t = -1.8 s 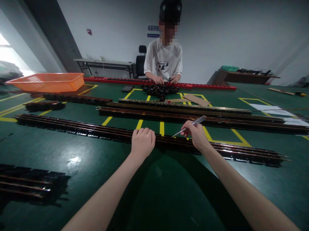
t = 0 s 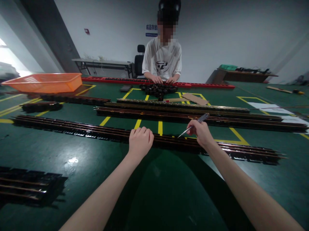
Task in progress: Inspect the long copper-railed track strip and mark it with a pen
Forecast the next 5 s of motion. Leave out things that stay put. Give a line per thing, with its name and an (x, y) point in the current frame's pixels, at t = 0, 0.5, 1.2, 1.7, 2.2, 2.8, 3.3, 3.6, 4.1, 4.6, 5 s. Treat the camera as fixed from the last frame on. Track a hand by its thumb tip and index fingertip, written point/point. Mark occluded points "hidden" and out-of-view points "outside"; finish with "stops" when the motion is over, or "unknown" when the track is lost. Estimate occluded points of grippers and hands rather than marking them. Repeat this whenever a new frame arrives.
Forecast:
long black copper-railed track strip: (142, 138) (142, 138) (142, 138) (142, 138) (142, 138) (142, 138) (134, 137) (130, 136) (129, 137) (128, 136) (126, 136)
slim silver pen: (194, 125) (196, 126) (197, 125) (197, 126) (198, 125) (199, 125) (191, 125) (187, 126) stops
left hand: (151, 131)/(150, 135) (152, 131)/(150, 135) (151, 131)/(150, 135) (151, 131)/(150, 135) (152, 131)/(150, 135) (151, 131)/(150, 135) (142, 129)/(142, 132) (138, 128)/(139, 132) (154, 131)/(153, 134) (155, 131)/(153, 136) (151, 131)/(149, 135)
right hand: (189, 124)/(189, 128) (192, 124)/(192, 127) (192, 124)/(192, 127) (193, 124)/(192, 128) (194, 123)/(195, 127) (193, 123)/(194, 128) (185, 123)/(184, 129) (181, 124)/(181, 129) (180, 124)/(181, 129) (178, 124)/(179, 129) (178, 124)/(179, 129)

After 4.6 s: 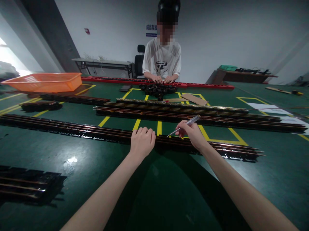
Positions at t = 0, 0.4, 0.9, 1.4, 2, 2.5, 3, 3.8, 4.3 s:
long black copper-railed track strip: (127, 136) (126, 136) (126, 136) (126, 136) (126, 136) (126, 137) (123, 136) stops
slim silver pen: (184, 126) (184, 126) (191, 125) (192, 125) (192, 125) (192, 125) (188, 125) (185, 126) (188, 126)
right hand: (177, 124)/(178, 129) (177, 124)/(178, 129) (185, 123)/(185, 128) (188, 123)/(188, 128) (187, 123)/(187, 129) (187, 123)/(186, 129) (182, 124)/(183, 129) (178, 124)/(179, 129) (183, 124)/(183, 129)

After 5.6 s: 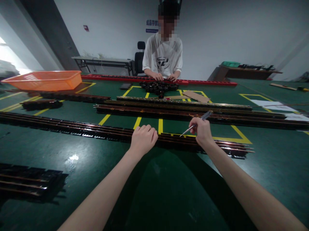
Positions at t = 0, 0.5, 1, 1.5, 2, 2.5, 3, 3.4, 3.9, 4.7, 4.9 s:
long black copper-railed track strip: (121, 134) (121, 134) (121, 134) (121, 134) (121, 134) (121, 134) (116, 134) (116, 133) (116, 133) (109, 132) (109, 132)
left hand: (156, 131)/(154, 135) (156, 130)/(154, 135) (156, 131)/(154, 135) (156, 131)/(154, 135) (156, 131)/(154, 135) (153, 130)/(152, 136) (144, 128)/(146, 133) (155, 131)/(156, 130) (159, 130)/(157, 136) (150, 128)/(149, 134) (150, 128)/(149, 134)
right hand: (191, 121)/(191, 126) (192, 122)/(191, 126) (191, 122)/(191, 126) (192, 122)/(192, 126) (193, 122)/(193, 126) (191, 122)/(192, 126) (185, 122)/(185, 127) stops

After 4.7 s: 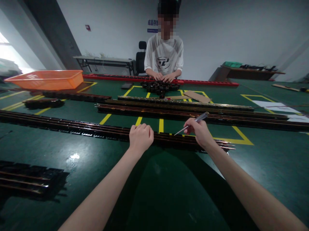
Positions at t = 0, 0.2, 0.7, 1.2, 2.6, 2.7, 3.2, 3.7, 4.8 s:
long black copper-railed track strip: (110, 132) (110, 132) (110, 132) (110, 131) (110, 132) (110, 132) (111, 132) (108, 131) (102, 131)
left hand: (151, 128)/(150, 134) (151, 128)/(150, 134) (151, 128)/(150, 133) (151, 128)/(150, 133) (151, 127)/(150, 133) (151, 128)/(150, 133) (164, 134)/(163, 133) (163, 130)/(160, 134) (156, 129)/(154, 133)
right hand: (186, 122)/(185, 127) (187, 122)/(187, 126) (191, 122)/(190, 126) (191, 122)/(191, 126) (193, 121)/(192, 126) (193, 122)/(192, 126) (192, 121)/(192, 126) (188, 121)/(188, 127) (183, 122)/(183, 126)

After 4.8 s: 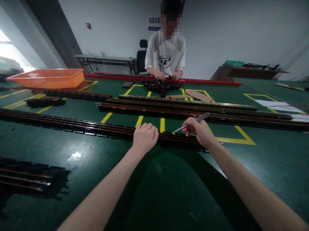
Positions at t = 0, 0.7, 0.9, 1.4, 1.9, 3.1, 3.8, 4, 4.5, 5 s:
slim silver pen: (191, 123) (197, 123) (198, 123) (200, 123) (200, 123) (193, 123) (193, 123) (193, 123) (198, 123) (202, 124)
left hand: (157, 128)/(155, 132) (157, 128)/(155, 133) (157, 128)/(155, 133) (157, 128)/(155, 133) (157, 128)/(155, 133) (146, 125)/(146, 132) (164, 131)/(162, 133) stops
right hand: (185, 121)/(185, 126) (192, 121)/(192, 125) (193, 121)/(194, 125) (196, 121)/(196, 125) (195, 121)/(196, 124) (187, 121)/(187, 126) (186, 121)/(187, 126) (187, 121)/(187, 126) (192, 121)/(192, 126) (196, 122)/(196, 127)

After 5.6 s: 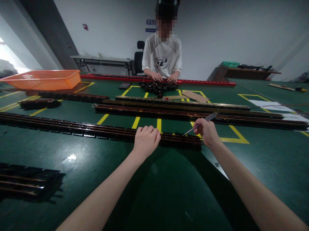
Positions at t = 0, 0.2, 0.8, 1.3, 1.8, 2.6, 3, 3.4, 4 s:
slim silver pen: (200, 124) (200, 124) (199, 124) (197, 122) (201, 122) (209, 125) (210, 124) (211, 124) (207, 128)
right hand: (196, 122)/(196, 126) (196, 122)/(197, 126) (191, 121)/(195, 126) (188, 121)/(191, 126) (192, 118)/(196, 125) (200, 122)/(204, 127) (202, 123)/(205, 127) (202, 122)/(204, 127) (196, 124)/(193, 124)

